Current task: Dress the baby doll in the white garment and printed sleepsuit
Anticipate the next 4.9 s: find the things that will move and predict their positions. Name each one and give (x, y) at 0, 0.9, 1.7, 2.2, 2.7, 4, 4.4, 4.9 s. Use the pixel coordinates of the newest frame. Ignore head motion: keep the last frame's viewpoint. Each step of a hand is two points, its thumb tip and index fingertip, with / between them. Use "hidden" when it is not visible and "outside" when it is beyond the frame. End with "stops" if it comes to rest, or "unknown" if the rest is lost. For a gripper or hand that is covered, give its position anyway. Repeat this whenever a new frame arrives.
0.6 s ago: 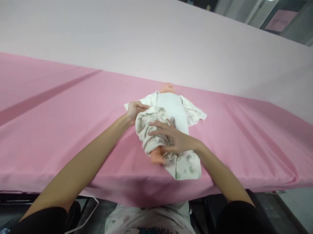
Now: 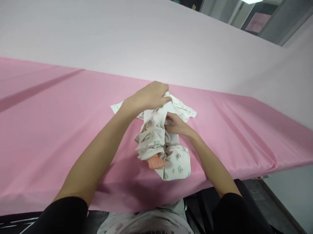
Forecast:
printed baby pants: (160, 140) (172, 135) (171, 136) (171, 132) (169, 131) (170, 128) (170, 131) (171, 133)
left hand: (171, 102)/(165, 100) (178, 103)/(176, 107) (184, 109)/(180, 109) (179, 103)/(180, 109) (183, 109)/(183, 111) (179, 114)/(181, 113) (177, 112)/(177, 115) (181, 124)/(188, 116)
right hand: (163, 128)/(157, 120) (187, 98)/(192, 105) (179, 106)/(179, 108) (183, 104)/(175, 105) (183, 104)/(176, 105) (185, 110)/(182, 108) (184, 121)/(180, 111) (188, 123)/(187, 114)

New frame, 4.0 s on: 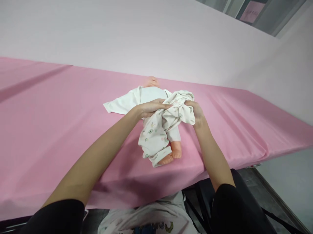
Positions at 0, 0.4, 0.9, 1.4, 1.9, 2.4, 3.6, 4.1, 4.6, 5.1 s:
printed baby pants: (165, 124) (165, 127) (167, 129) (167, 130) (169, 138) (170, 145) (173, 139) (168, 140) (164, 133) (163, 132)
left hand: (174, 108)/(176, 108) (172, 107)/(173, 110) (176, 119)/(183, 111) (172, 118)/(183, 112) (179, 113)/(185, 109) (173, 134)/(181, 130) (177, 125)/(188, 131) (178, 124)/(178, 125) (172, 121)/(184, 119) (167, 113)/(166, 109)
right hand: (181, 105)/(177, 102) (179, 115)/(175, 106) (183, 117)/(182, 109) (178, 124)/(180, 123) (179, 136)/(180, 130) (188, 141)/(198, 132) (208, 136)/(203, 129) (185, 141)/(188, 135) (183, 129)/(191, 120) (183, 144)/(187, 135)

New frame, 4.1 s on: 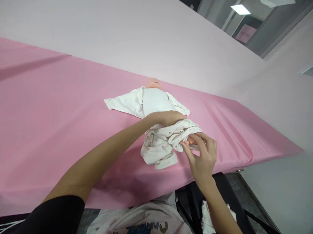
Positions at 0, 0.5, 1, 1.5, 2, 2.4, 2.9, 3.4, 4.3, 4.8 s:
printed baby pants: (169, 140) (166, 134) (164, 133) (165, 133) (167, 132) (168, 130) (172, 129) (169, 131) (171, 129) (170, 126)
baby doll: (161, 118) (161, 116) (161, 118) (160, 116) (160, 116) (160, 116) (160, 116) (160, 116) (161, 113) (161, 111)
left hand: (180, 126)/(179, 127) (176, 123)/(186, 122) (170, 115)/(168, 111) (166, 109)/(173, 102) (156, 113)/(154, 113) (148, 105)/(148, 106) (149, 98)/(146, 100) (149, 98)/(145, 104) (146, 94)/(147, 97) (142, 90)/(144, 95)
right hand: (186, 143)/(190, 137) (185, 131)/(193, 124) (182, 146)/(187, 137) (173, 106)/(173, 103) (167, 104)/(170, 101) (169, 100)/(170, 105) (165, 101)/(166, 101) (167, 102)/(166, 106) (175, 104)/(170, 102) (172, 102)/(168, 100)

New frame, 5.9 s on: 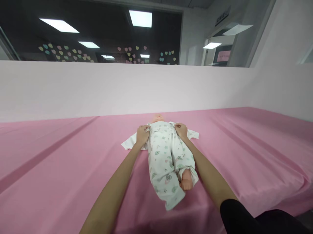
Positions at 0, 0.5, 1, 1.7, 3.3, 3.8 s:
left hand: (147, 131)/(150, 128) (140, 134)/(134, 135) (135, 131)/(131, 125) (169, 138)/(172, 136) (158, 123)/(161, 122) (158, 124)/(160, 121)
right hand: (176, 128)/(174, 126) (181, 129)/(185, 126) (185, 124)/(183, 124) (166, 125)/(167, 125) unknown

